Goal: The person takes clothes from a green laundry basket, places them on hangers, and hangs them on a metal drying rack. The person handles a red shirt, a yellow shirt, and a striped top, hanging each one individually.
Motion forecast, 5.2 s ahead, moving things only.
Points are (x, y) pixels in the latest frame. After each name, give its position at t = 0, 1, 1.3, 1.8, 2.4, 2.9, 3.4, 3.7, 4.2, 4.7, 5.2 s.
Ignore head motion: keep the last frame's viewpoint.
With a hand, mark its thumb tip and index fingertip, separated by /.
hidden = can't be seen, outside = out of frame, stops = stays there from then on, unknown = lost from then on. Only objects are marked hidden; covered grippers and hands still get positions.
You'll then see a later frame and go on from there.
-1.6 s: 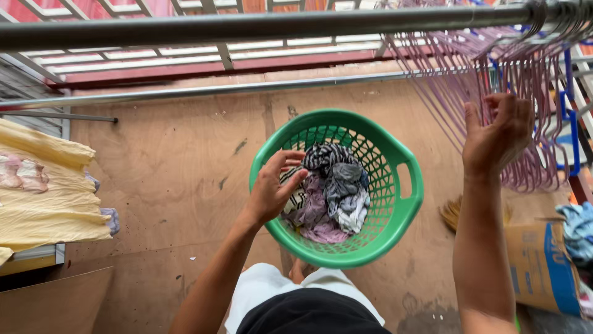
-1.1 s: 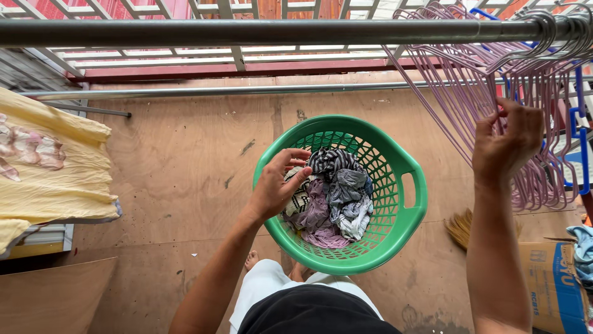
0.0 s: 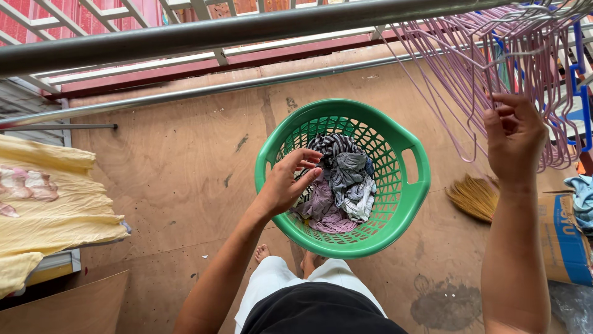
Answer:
pink wire hanger: (474, 100) (382, 172) (382, 174) (377, 184) (385, 143) (391, 147) (358, 161) (396, 151) (413, 119) (369, 155) (410, 111)
cream top with black stripes: (302, 193) (313, 187) (315, 184) (327, 192) (341, 180) (362, 187) (337, 165) (363, 159) (353, 161) (322, 151) (370, 159)
left hand: (319, 171)/(318, 158) (309, 194)/(309, 191) (312, 190)/(308, 185) (340, 169)/(340, 165) (305, 142)/(292, 129) (344, 192)/(351, 185) (345, 146)/(366, 148) (339, 176)/(331, 167) (318, 145)/(325, 141) (347, 127)/(355, 132) (331, 181)/(308, 140)
right hand: (490, 111)/(492, 105) (399, 196)/(398, 193) (395, 191)/(392, 184) (382, 191)/(379, 189) (379, 173)/(392, 166) (380, 158)/(393, 156) (356, 181)/(359, 162) (389, 156)/(388, 146) (400, 138)/(411, 137) (350, 176)/(370, 159) (411, 124)/(411, 128)

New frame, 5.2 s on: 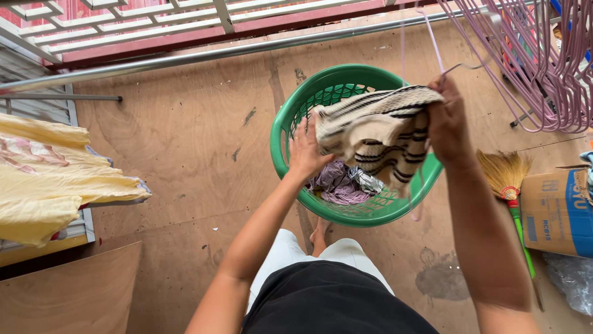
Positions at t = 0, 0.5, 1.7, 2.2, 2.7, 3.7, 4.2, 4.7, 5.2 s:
pink wire hanger: (429, 74) (454, 91) (450, 78) (345, 121) (406, 90) (402, 104) (411, 115) (445, 172) (438, 169)
cream top with black stripes: (380, 132) (403, 149) (353, 117) (316, 117) (324, 129) (348, 153) (355, 170) (305, 166) (315, 162)
left hand: (336, 158)/(312, 113) (343, 163)/(342, 145) (321, 82)/(314, 79) (283, 72)/(303, 70) (271, 77)/(260, 88) (277, 124)/(277, 118) (302, 165)/(303, 155) (290, 158)/(297, 149) (305, 156)/(311, 146)
right hand: (429, 90)/(429, 94) (465, 95)/(460, 94) (444, 102)/(455, 100) (328, 166)/(330, 140) (394, 129)/(397, 117) (435, 133)/(431, 141) (439, 141)/(432, 146) (488, 164)/(483, 163) (462, 165)/(459, 165)

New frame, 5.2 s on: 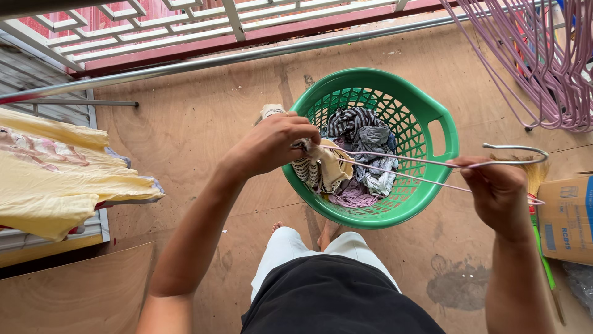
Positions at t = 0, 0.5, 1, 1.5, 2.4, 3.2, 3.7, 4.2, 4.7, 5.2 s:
pink wire hanger: (440, 172) (409, 162) (403, 145) (381, 105) (355, 133) (416, 113) (433, 107) (449, 86) (411, 91) (392, 86)
cream top with black stripes: (317, 162) (332, 160) (337, 160) (319, 150) (360, 164) (369, 159) (385, 166) (382, 149) (375, 142) (362, 150)
left hand: (307, 156)/(313, 146) (345, 150)/(354, 135) (383, 136)/(384, 127) (345, 109)/(348, 102) (338, 134)/(347, 132) (299, 135)/(308, 139) (315, 149)/(312, 162) (298, 134)/(280, 114) (314, 112)/(312, 105) (288, 89)/(290, 88)
right hand: (465, 168)/(461, 168) (414, 151)/(408, 148) (411, 153)/(424, 139) (372, 173)/(379, 160) (408, 154)/(414, 137) (454, 120)/(450, 115) (476, 117)/(470, 110) (480, 109)/(479, 106) (452, 112)/(447, 106) (436, 146)/(429, 142)

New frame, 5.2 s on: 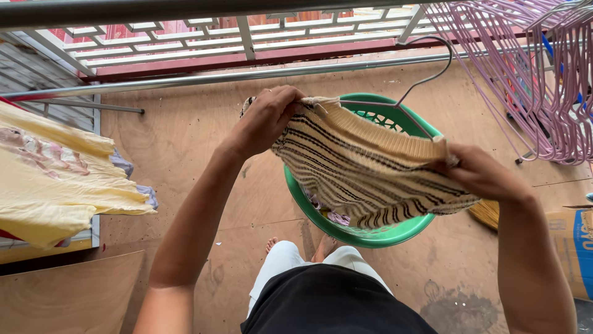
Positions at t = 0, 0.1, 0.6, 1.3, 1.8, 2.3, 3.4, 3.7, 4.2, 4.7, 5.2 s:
pink wire hanger: (397, 109) (396, 99) (375, 126) (415, 85) (421, 79) (455, 69) (367, 79) (352, 65) (320, 100) (180, 177) (107, 192)
cream top with black stripes: (366, 167) (364, 157) (360, 176) (354, 149) (357, 147) (373, 141) (340, 141) (337, 136) (314, 161) (225, 239) (145, 221)
left hand: (300, 105)/(302, 105) (292, 93)/(292, 86) (382, 168)/(368, 149) (305, 136)/(314, 91) (275, 104)/(284, 99) (286, 116)/(264, 98) (298, 96)/(283, 104) (291, 92)/(280, 99) (267, 133)/(261, 134) (183, 230)/(189, 221) (138, 227)/(148, 221)
right hand: (436, 168)/(430, 164) (442, 158)/(431, 153) (359, 187)/(357, 165) (436, 93)/(433, 89) (449, 92)/(445, 79) (477, 87)/(475, 79) (444, 102)/(439, 106) (465, 99)/(462, 98) (397, 110)/(400, 101) (247, 106)/(241, 98) (175, 157)/(154, 135)

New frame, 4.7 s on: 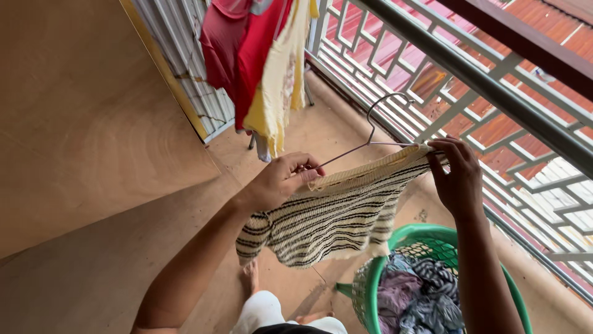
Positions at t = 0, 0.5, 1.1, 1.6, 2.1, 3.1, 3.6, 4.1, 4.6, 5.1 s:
pink wire hanger: (369, 147) (318, 115) (318, 93) (339, 65) (379, 8) outside outside outside stops
cream top with black stripes: (334, 209) (302, 149) (298, 132) (346, 73) (342, 40) (387, 9) outside stops
yellow printed shirt on a hanger: (281, 83) (281, 83) (281, 83) (281, 83) (281, 83) (292, 16) (297, 25) (277, 7) (278, 53) (290, 40)
left hand: (317, 174)/(321, 174) (282, 143)/(287, 146) (299, 122)/(306, 123) (324, 98)/(330, 100) (336, 65)/(333, 26) (290, 41)/(288, 42) (291, 50)/(293, 48) (291, 30)/(292, 26) (298, 48)/(298, 49) outside
right hand: (430, 153)/(433, 145) (346, 131)/(354, 108) (327, 107)/(339, 89) (340, 92)/(346, 92) (368, 34)/(363, 41) outside outside outside (308, 12)/(305, 9) outside

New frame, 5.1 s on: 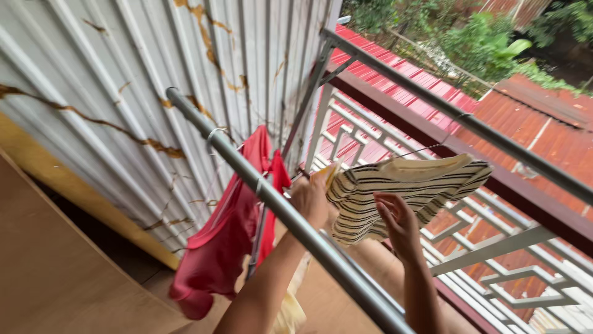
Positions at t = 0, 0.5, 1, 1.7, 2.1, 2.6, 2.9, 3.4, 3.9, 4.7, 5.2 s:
pink wire hanger: (435, 148) (435, 148) (468, 162) (450, 157) (439, 156) stops
cream top with black stripes: (403, 193) (403, 193) (422, 216) (405, 203) (413, 155) stops
yellow printed shirt on a hanger: (301, 241) (307, 180) (345, 191) (352, 189) stops
red shirt with gray collar on a hanger: (271, 209) (271, 209) (271, 209) (271, 209) (271, 209) (269, 223) (253, 227) (243, 234) (249, 246) (315, 195) (309, 192)
left hand: (322, 185)/(321, 184) (356, 126)/(356, 124) (403, 149)/(402, 144) (407, 162)/(408, 136) (381, 212)/(386, 181) (277, 227)/(272, 215) (259, 236)/(260, 229) (243, 231)/(240, 220) (230, 202)/(221, 199) (267, 229)/(254, 218) (368, 148)/(356, 136)
right hand: (378, 204)/(375, 196) (371, 186)/(384, 178) (400, 209)/(409, 207) (401, 205)/(410, 199) (381, 201)/(389, 194) (295, 243)/(299, 240) (260, 267)/(266, 252) (242, 275)/(248, 267) (258, 259)/(259, 254) (357, 159)/(354, 147) (376, 107)/(371, 98)

